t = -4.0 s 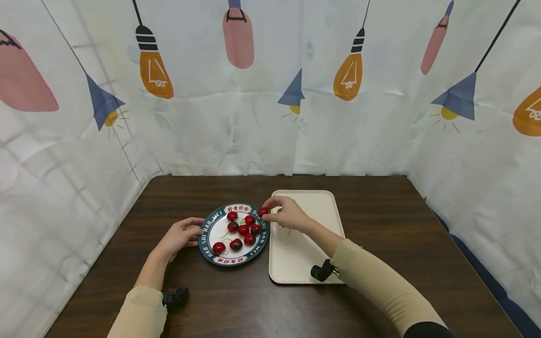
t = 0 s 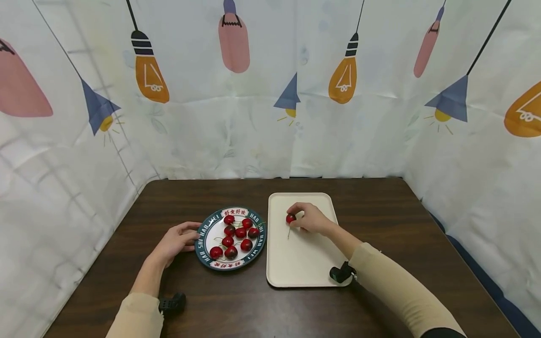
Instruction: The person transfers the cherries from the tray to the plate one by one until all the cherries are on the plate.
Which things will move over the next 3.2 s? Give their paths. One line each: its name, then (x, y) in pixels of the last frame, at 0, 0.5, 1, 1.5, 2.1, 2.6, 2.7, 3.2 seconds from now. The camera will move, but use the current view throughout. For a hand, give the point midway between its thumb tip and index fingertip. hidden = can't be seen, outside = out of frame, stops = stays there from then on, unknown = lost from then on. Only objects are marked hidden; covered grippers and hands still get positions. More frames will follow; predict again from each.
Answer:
red cherry: (291, 220) (283, 215) (269, 214) (252, 219) (239, 225) stops
right hand: (281, 221) (273, 216) (258, 215) (242, 221) (228, 225) stops

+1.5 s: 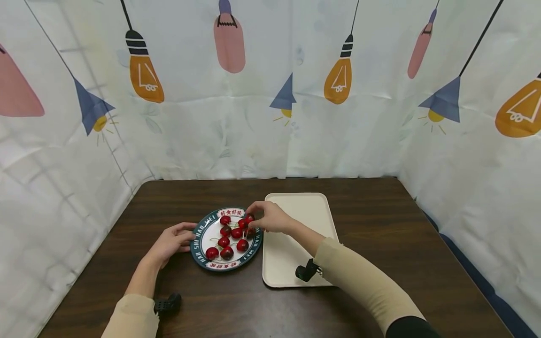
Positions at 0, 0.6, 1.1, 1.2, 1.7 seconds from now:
red cherry: (249, 219) (235, 225) stops
right hand: (238, 221) (224, 226) stops

